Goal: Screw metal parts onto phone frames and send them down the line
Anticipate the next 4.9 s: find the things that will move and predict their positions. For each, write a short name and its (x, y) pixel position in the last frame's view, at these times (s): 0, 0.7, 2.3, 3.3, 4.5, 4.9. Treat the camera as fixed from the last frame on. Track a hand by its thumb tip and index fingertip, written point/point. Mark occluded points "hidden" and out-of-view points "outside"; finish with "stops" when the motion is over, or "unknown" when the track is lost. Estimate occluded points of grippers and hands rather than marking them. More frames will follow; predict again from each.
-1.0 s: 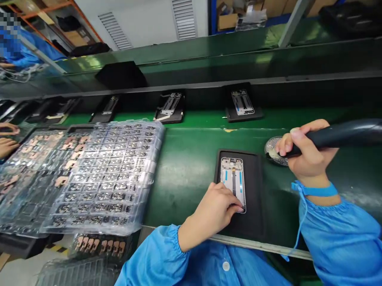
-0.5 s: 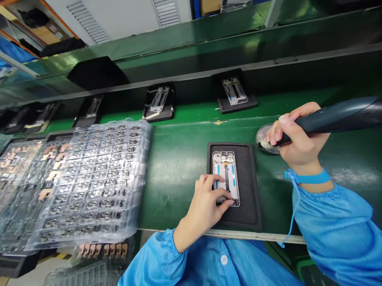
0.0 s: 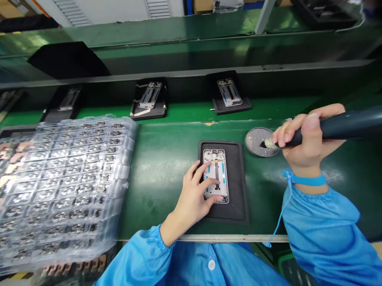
black electric screwdriver: (331, 129) (322, 123) (285, 178) (331, 128) (330, 125) (243, 118)
taped black tray with phone frame: (149, 98) (149, 98) (149, 98) (170, 94) (207, 180) (215, 182)
small dark metal part: (221, 199) (225, 184) (225, 184) hidden hidden hidden
left hand: (218, 197)/(218, 184) (222, 185)/(223, 165) (231, 212)/(226, 169) (168, 116)/(172, 112) (195, 155)/(202, 149) (208, 157)/(214, 145)
right hand: (304, 120)/(309, 121) (289, 116)/(295, 125) (227, 187)/(241, 176) (295, 119)/(301, 126) (294, 116)/(301, 120) (208, 122)/(221, 126)

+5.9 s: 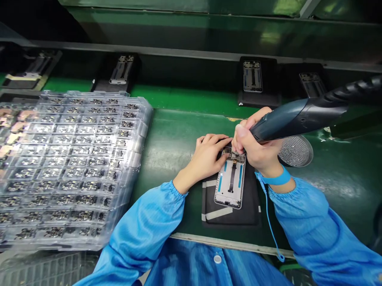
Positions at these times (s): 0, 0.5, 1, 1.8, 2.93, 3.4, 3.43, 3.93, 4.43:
black electric screwdriver: (286, 121) outside outside hidden hidden hidden hidden (354, 163) outside
small dark metal part: hidden hidden hidden hidden hidden (114, 149) (114, 149) (219, 195) (238, 198)
left hand: (225, 154)/(233, 141) (230, 150)/(236, 145) (240, 157)/(235, 145) (211, 183)/(210, 179) (114, 144)/(105, 149) (121, 141)/(106, 148) (122, 140)/(106, 148) (213, 190)/(213, 194) (233, 196)/(236, 198)
right hand: (232, 127)/(245, 128) (339, 115)/(345, 124) (355, 122)/(356, 132) unknown

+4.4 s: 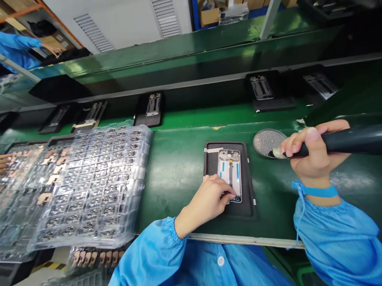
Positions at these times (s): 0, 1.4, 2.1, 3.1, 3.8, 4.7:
black electric screwdriver: (334, 143) (286, 187) (273, 195) (274, 194) (276, 195) (274, 198)
small dark metal part: (236, 198) (243, 195) stops
left hand: (231, 196)/(234, 199) (238, 195)/(241, 192) (246, 203)/(242, 196) (241, 196)/(243, 184) (240, 194)/(242, 185) (245, 208)/(244, 184)
right hand: (301, 136)/(314, 135) (261, 189)/(267, 188) (270, 207)/(270, 195) (267, 206)/(268, 194) (263, 204)/(265, 196) (254, 203)/(267, 205)

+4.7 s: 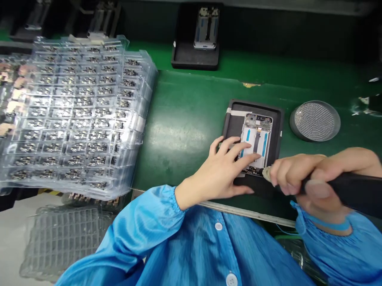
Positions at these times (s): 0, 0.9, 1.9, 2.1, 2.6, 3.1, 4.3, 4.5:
black electric screwdriver: (337, 188) outside outside outside outside outside (362, 172) (357, 179)
black tray with phone frame: (197, 36) (213, 4) (228, 156) (239, 162) (242, 174) stops
left hand: (250, 182)/(256, 160) (215, 78)/(218, 56) (214, 189)/(223, 194) (233, 191)/(235, 188) (250, 138)/(256, 130) (248, 140)/(254, 132) (108, 137)/(104, 143) (105, 134)/(95, 141)
right hand: (299, 187)/(314, 192) (366, 140)/(374, 149) outside outside outside/(371, 111) (328, 104)/(324, 113) unknown

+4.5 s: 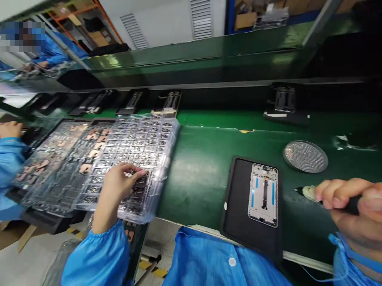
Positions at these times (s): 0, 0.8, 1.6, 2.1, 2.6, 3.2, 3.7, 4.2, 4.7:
black electric screwdriver: (346, 203) outside outside outside outside outside outside outside (379, 172)
small dark metal part: (145, 173) (153, 170) (264, 219) (266, 223) (268, 223) (262, 209) (260, 195) (266, 190) (269, 189)
left hand: (145, 169)/(138, 174) (154, 168)/(153, 170) (259, 216)/(261, 218) (261, 220)/(266, 218) (260, 220)/(267, 219) (259, 203)/(257, 202) (252, 192)/(253, 189) (259, 187)/(259, 187) (259, 186)/(261, 188)
right hand: (354, 199)/(364, 202) (373, 188)/(376, 195) (366, 187)/(376, 194) (369, 187)/(381, 194) (371, 187)/outside outside (365, 137)/(374, 146) (358, 140)/(370, 148) (369, 161)/(361, 165)

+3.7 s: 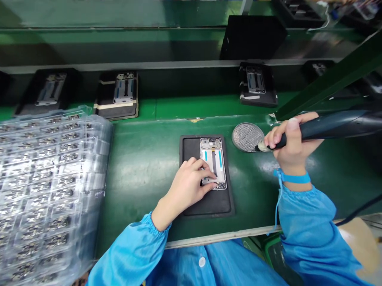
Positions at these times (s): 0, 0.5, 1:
black electric screwdriver: (319, 130) (313, 130) (301, 157)
small dark metal part: (220, 185) (224, 180) (226, 177)
left hand: (212, 184)/(213, 181) (217, 178)/(217, 178) (217, 177)/(219, 178)
right hand: (287, 120)/(292, 126) (283, 124)/(290, 128) (294, 149)/(288, 150)

